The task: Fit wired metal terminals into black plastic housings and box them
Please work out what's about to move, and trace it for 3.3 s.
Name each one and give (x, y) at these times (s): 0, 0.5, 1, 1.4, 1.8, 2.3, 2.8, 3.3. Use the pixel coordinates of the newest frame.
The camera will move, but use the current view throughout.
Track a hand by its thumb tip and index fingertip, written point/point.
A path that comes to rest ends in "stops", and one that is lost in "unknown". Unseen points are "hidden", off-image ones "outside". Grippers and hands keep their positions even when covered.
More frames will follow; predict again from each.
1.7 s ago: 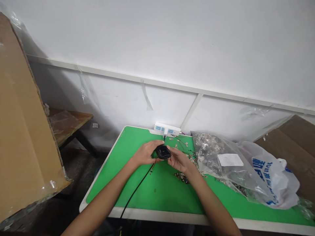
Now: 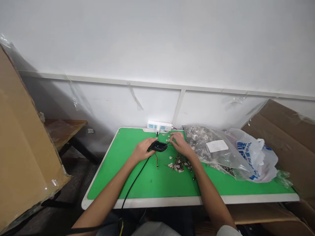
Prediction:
black plastic housing: (158, 146) (153, 136) (154, 141) (156, 143) (156, 142) (160, 144) (162, 147) (162, 151)
wired metal terminal: (169, 142) (167, 139) (160, 143) (162, 143) (161, 143) hidden hidden hidden
left hand: (154, 149)/(158, 139) (152, 140)/(152, 133) (155, 143)/(157, 138) (156, 144)/(158, 138) (157, 144)/(158, 138) (159, 150)/(159, 135) (162, 154)/(163, 140) (164, 157)/(163, 144)
right hand: (169, 141)/(170, 143) (163, 140)/(163, 139) (160, 143)/(160, 144) (160, 143)/(161, 144) (160, 143)/(161, 144) (162, 144)/(163, 146) (163, 146)/(165, 147) (163, 148)/(165, 150)

